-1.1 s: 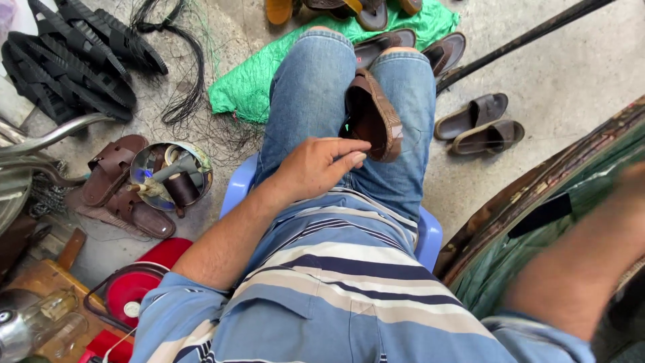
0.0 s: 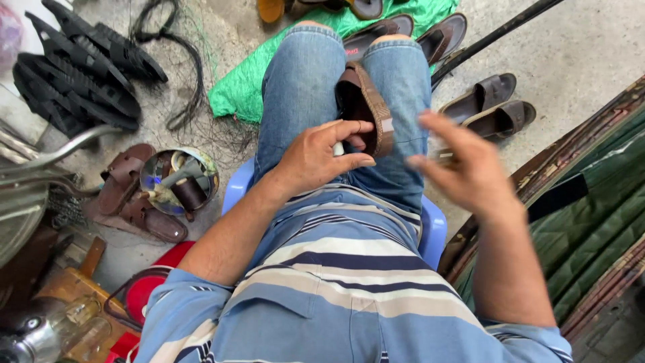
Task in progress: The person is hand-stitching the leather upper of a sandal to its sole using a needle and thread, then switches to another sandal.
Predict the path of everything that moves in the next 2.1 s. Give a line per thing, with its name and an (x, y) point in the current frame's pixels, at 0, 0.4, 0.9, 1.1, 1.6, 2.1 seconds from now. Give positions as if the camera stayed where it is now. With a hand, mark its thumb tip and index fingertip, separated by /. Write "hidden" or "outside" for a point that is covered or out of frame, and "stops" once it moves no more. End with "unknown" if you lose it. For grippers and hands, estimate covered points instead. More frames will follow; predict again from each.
stitching awl with brass handle: (443, 153) (425, 153) (497, 85) (406, 142) (386, 140) hidden
small white thread spool: (339, 148) (260, 128) (154, 100) (217, 97) hidden hidden
left hand: (370, 164)/(371, 128) (365, 140)/(370, 129) (149, 74)/(148, 76) (273, 118)/(268, 103) (376, 154)/(373, 145) (393, 151)/(396, 147)
right hand: (427, 159)/(433, 120) (396, 152)/(399, 148) (500, 118)/(488, 91) (434, 157)/(412, 136) (416, 150)/(389, 138) (419, 150)/(406, 143)

